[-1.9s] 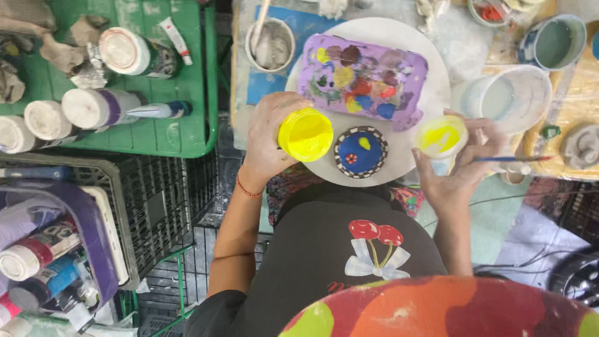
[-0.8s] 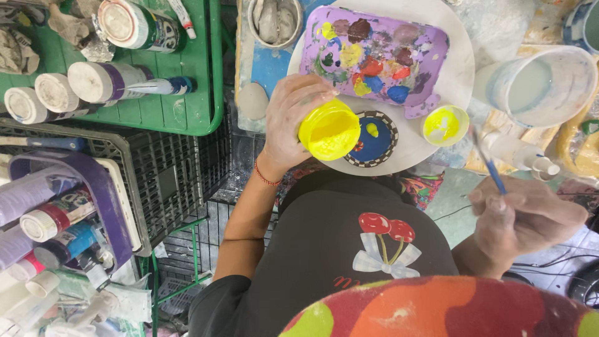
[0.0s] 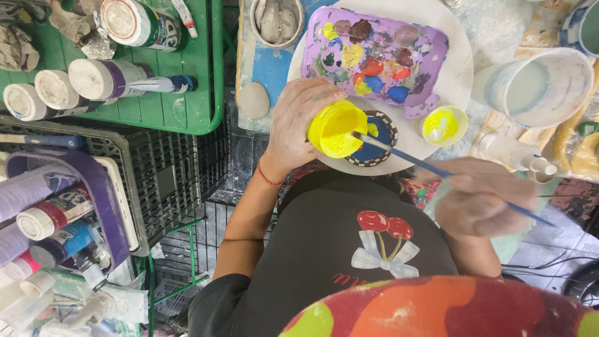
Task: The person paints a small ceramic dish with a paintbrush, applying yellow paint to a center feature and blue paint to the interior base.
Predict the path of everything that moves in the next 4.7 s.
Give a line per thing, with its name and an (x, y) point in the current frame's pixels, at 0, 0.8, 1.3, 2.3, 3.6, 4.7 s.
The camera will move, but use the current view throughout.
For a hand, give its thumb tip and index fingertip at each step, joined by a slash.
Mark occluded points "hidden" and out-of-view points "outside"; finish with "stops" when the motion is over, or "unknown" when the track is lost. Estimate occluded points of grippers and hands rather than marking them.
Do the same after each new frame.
yellow paint jar: (337, 129) (339, 127) (336, 127) (290, 134) stops
blue-handled paintbrush: (447, 177) (400, 170) (416, 179) (445, 121) (438, 126) (428, 133)
left hand: (350, 135)/(339, 94) (350, 134)/(339, 92) (347, 132)/(335, 91) (322, 140)/(290, 105) stops
right hand: (499, 200)/(471, 180) (406, 185)/(416, 165) (426, 181)/(426, 172) (466, 131)/(463, 130) (454, 138)/(456, 134) (437, 139)/(443, 139)

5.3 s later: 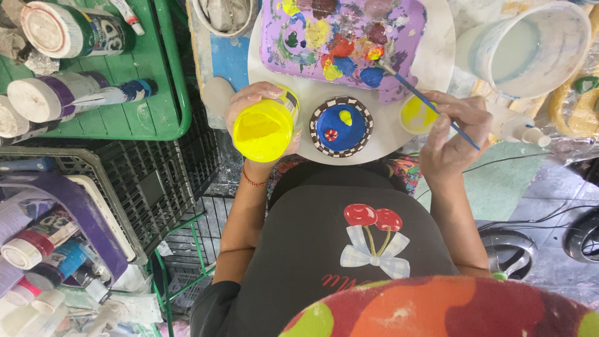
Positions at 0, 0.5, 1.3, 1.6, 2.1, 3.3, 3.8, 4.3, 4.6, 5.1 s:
blue-handled paintbrush: (428, 103) (424, 106) (418, 109) (416, 110) (431, 95) (411, 115) (418, 117) (418, 112) (420, 108) (432, 107)
right hand: (439, 111)/(449, 109) (438, 113)/(447, 114) (427, 119)/(439, 120) (427, 118)/(436, 120) (453, 99)/(452, 99) (416, 120)/(424, 121) (426, 117)/(437, 122) (426, 118)/(437, 118) (434, 113)/(442, 117) (444, 112)/(454, 112)

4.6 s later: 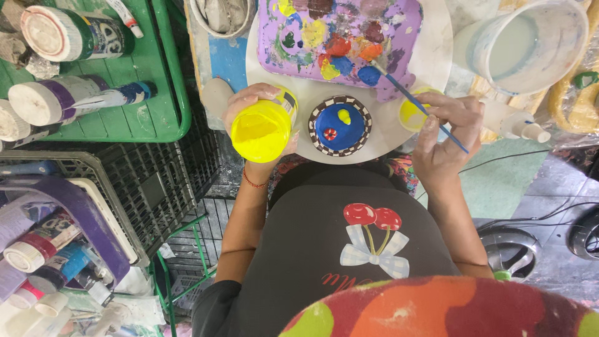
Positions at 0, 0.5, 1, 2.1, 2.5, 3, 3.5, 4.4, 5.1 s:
blue-handled paintbrush: (417, 105) (430, 103) (403, 114) (401, 116) stops
right hand: (432, 110)/(440, 113) (442, 108)/(452, 108) (409, 122)/(413, 124) (403, 130)/(404, 131) (403, 132)/(400, 130) (401, 131)/(400, 131) (401, 133)/(407, 133) (405, 128)/(408, 127) (405, 134)/(407, 132)

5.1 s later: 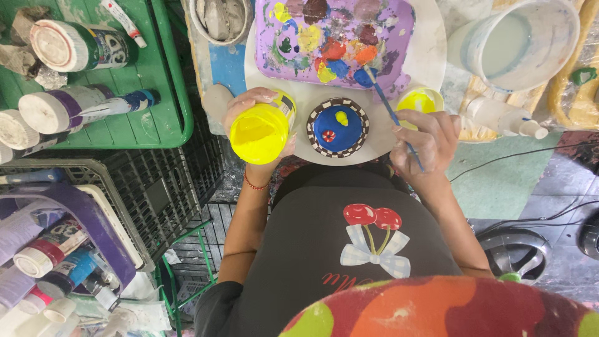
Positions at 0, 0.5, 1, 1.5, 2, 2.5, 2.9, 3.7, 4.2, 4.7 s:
blue-handled paintbrush: (393, 117) (397, 112) (406, 112) (403, 114) (395, 113) (394, 115) stops
right hand: (401, 133)/(402, 132) (402, 129)/(406, 127) (413, 128)/(416, 122) (412, 128)/(412, 125) (400, 128)/(405, 126) (399, 132)/(403, 129) (405, 131)/(406, 126) (405, 131)/(406, 130) stops

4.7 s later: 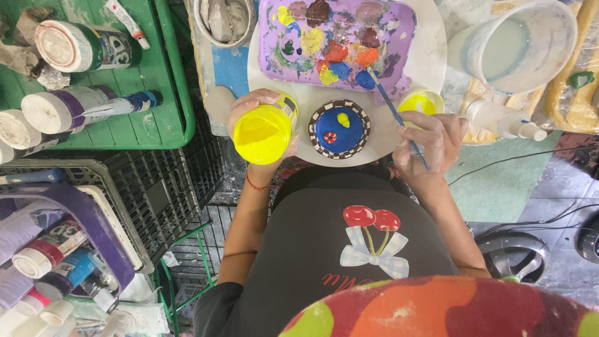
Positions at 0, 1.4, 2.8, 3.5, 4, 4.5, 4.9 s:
yellow paint jar: (264, 132) (262, 131) (263, 129) (290, 136) (303, 130) (301, 144) (298, 165)
white jar lid: (420, 107) (420, 107) (420, 107) (410, 124) (334, 150) (308, 147) (302, 148)
blue-handled paintbrush: (398, 117) (407, 111) (458, 101) (461, 95) (364, 94) (325, 83) (305, 75)
left hand: (302, 130)/(256, 104) (301, 132)/(254, 103) (299, 130)/(258, 101) (312, 132)/(279, 105) (319, 154)/(295, 98) (315, 176)/(318, 107) (300, 180)/(318, 75)
right hand: (402, 131)/(405, 130) (414, 122)/(423, 119) (394, 133)/(433, 152) (392, 133)/(431, 159) (326, 162)/(368, 179) (300, 175)/(337, 147) (295, 178)/(326, 136)

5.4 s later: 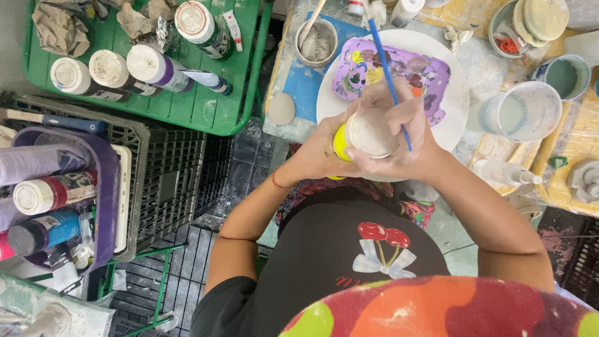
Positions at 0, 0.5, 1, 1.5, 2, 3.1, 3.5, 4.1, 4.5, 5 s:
yellow paint jar: (350, 150) (347, 164) (350, 143) (347, 153) (330, 161) (303, 126) (234, 137) (188, 145) stops
white jar lid: (373, 132) (368, 146) (373, 131) (371, 136) (347, 148) (294, 123) (226, 129) (172, 145) stops
blue-handled paintbrush: (387, 75) (367, 74) (393, 69) (387, 57) (363, 94) (335, 60) (376, 58) (479, 150) (461, 165) (476, 189)
left hand: (361, 172)/(366, 110) (357, 183)/(380, 113) (366, 166)/(376, 117) (363, 175)/(381, 106) (340, 186)/(358, 122) (327, 130)/(302, 101) (267, 126)/(220, 115) (205, 130)/(157, 160) (378, 194)/(356, 148) (399, 199)/(377, 163)
right hand: (349, 153)/(389, 124) (355, 170)/(385, 131) (352, 145)/(391, 111) (360, 159)/(399, 106) (331, 171)/(364, 131) (274, 133)/(315, 104) (394, 164)/(397, 128) (521, 168)/(500, 152) (450, 165)/(485, 167) (472, 195)/(487, 186)

